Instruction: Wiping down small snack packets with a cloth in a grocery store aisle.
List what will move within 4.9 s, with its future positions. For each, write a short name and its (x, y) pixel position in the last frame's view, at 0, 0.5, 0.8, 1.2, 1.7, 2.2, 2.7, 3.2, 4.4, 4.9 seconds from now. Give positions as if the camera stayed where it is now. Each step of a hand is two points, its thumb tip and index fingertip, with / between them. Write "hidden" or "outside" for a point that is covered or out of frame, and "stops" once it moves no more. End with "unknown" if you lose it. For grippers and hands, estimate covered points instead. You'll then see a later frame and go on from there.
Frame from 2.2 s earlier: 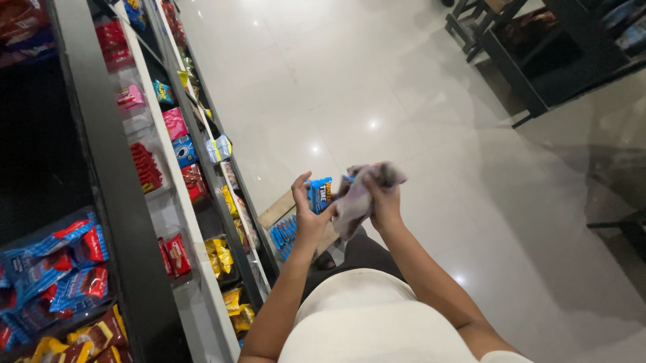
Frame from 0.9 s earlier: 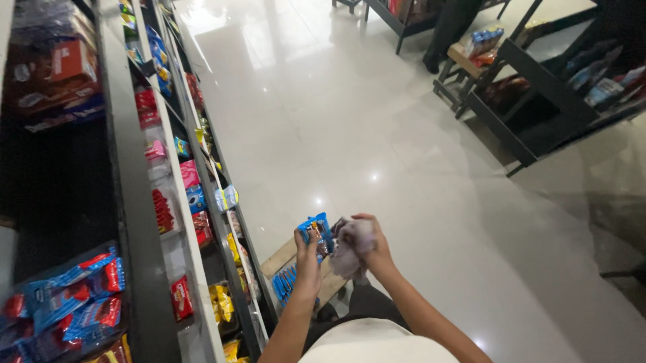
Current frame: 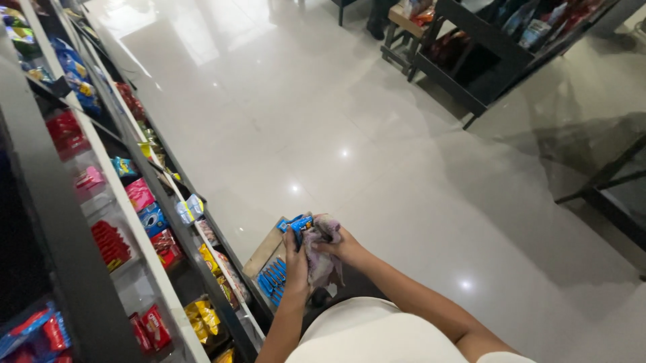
grey-purple cloth: (323, 252) (322, 259) (325, 260) (324, 259) (326, 252) (331, 245) (331, 247) (326, 242) (308, 238) (307, 255)
blue wafer packet: (302, 226) (304, 232) (309, 231) (308, 227) (307, 225) (310, 227) (312, 228) (300, 225) (246, 252) (244, 241)
blue wafer packet: (297, 230) (296, 236) (299, 236) (299, 227) (300, 232) (302, 234) (304, 235) (296, 230) (268, 257) (280, 265)
left hand: (307, 240)/(289, 224) (308, 242)/(289, 230) (311, 234)/(294, 215) (301, 232)/(290, 216) (306, 236)/(297, 226) (313, 240)/(305, 234) (310, 239)/(302, 231) (305, 236)/(295, 228) (283, 253)/(260, 253) (294, 262)/(267, 262)
right hand: (309, 252)/(314, 224) (309, 255)/(313, 232) (318, 264)/(316, 239) (313, 256)/(313, 242) (317, 239)/(319, 232) (318, 235)/(325, 224) (320, 237)/(326, 227) (323, 236)/(323, 226) (302, 240)/(307, 230) (299, 262)/(299, 250)

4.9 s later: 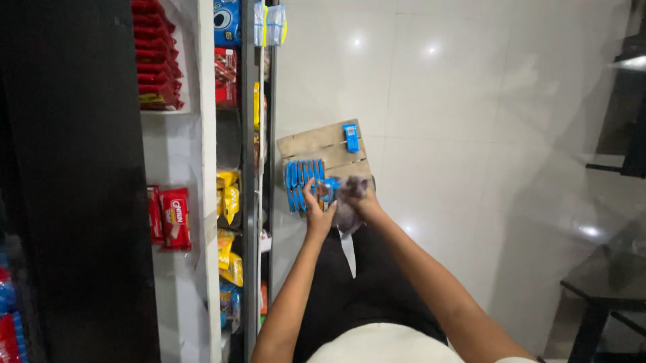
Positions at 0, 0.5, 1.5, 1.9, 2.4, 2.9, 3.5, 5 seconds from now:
grey-purple cloth: (351, 200) (352, 200) (351, 199) (351, 202) (351, 201) (374, 190) (367, 191) (417, 284)
blue wafer packet: (329, 190) (335, 190) (349, 194) stops
blue wafer packet: (322, 192) (323, 190) (330, 196) (338, 188) (337, 197) (321, 171) (302, 209) (302, 209)
blue wafer packet: (351, 138) (351, 138) (351, 138) (351, 138) (351, 138) (351, 138) (355, 163) (432, 351)
left hand: (337, 201)/(313, 177) (336, 199)/(316, 177) (339, 203)/(334, 181) (335, 189)/(331, 182) (340, 204)/(339, 192) (319, 171)/(316, 168) (351, 170)/(338, 153) (398, 289)/(408, 269)
right hand: (340, 200)/(348, 185) (346, 191)/(360, 185) (344, 209)/(346, 193) (349, 201)/(356, 193) (348, 203)/(354, 192) (367, 193)/(383, 180) (362, 196)/(372, 188) (420, 277)/(430, 266)

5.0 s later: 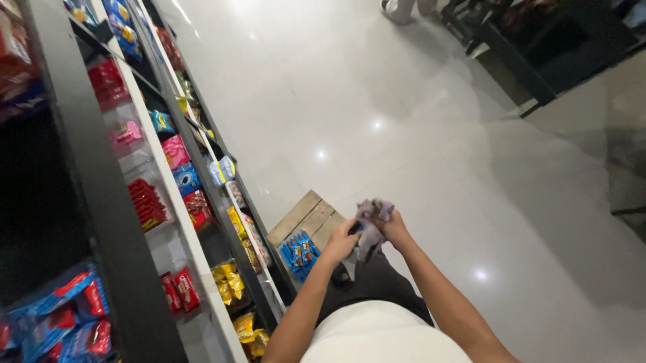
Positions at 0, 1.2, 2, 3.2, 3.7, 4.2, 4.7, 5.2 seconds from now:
grey-purple cloth: (370, 224) (353, 218) (354, 235) (343, 212) (326, 240) (336, 232) (314, 250) (329, 224)
blue wafer packet: (356, 226) (345, 206) (339, 219) (317, 230) (310, 247) (283, 247) (291, 250) (292, 254)
left hand: (361, 236)/(360, 220) (341, 219)/(338, 202) (334, 229)/(333, 218) (318, 232)/(315, 231) (318, 250)/(312, 246) (285, 252)/(279, 248) (294, 256)/(288, 252) (292, 259)/(285, 251)
right hand: (365, 216)/(370, 207) (342, 216)/(353, 198) (337, 235)/(341, 218) (331, 204)/(343, 197) (320, 244)/(323, 232) (332, 234)/(333, 227) (313, 254)/(305, 243) (330, 236)/(332, 212)

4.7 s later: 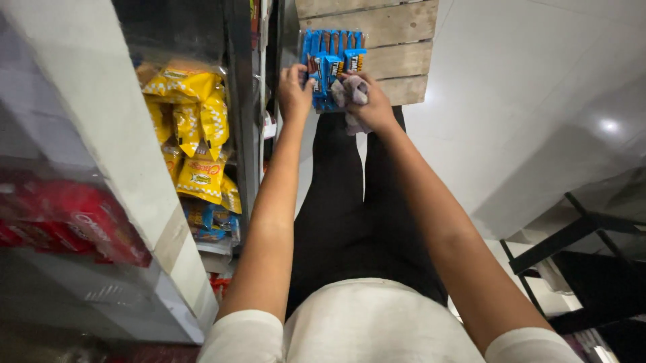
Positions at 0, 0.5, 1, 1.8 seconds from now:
grey-purple cloth: (352, 99) (402, 68) (396, 84) hidden
blue wafer packet: (353, 67) (353, 67) (353, 67) (349, 184)
blue wafer packet: (333, 74) (333, 74) (333, 74) (329, 190)
blue wafer packet: (314, 75) (312, 84) (312, 84) (310, 221)
clear tray of blue packets: (333, 70) (333, 70) (330, 86) (337, 217)
left hand: (311, 83)/(305, 70) (306, 85)/(301, 65) (297, 92)/(293, 87) (306, 216)/(301, 216)
right hand: (346, 107)/(345, 77) (388, 88)/(428, 49) (355, 94)/(363, 86) (367, 163)/(368, 148)

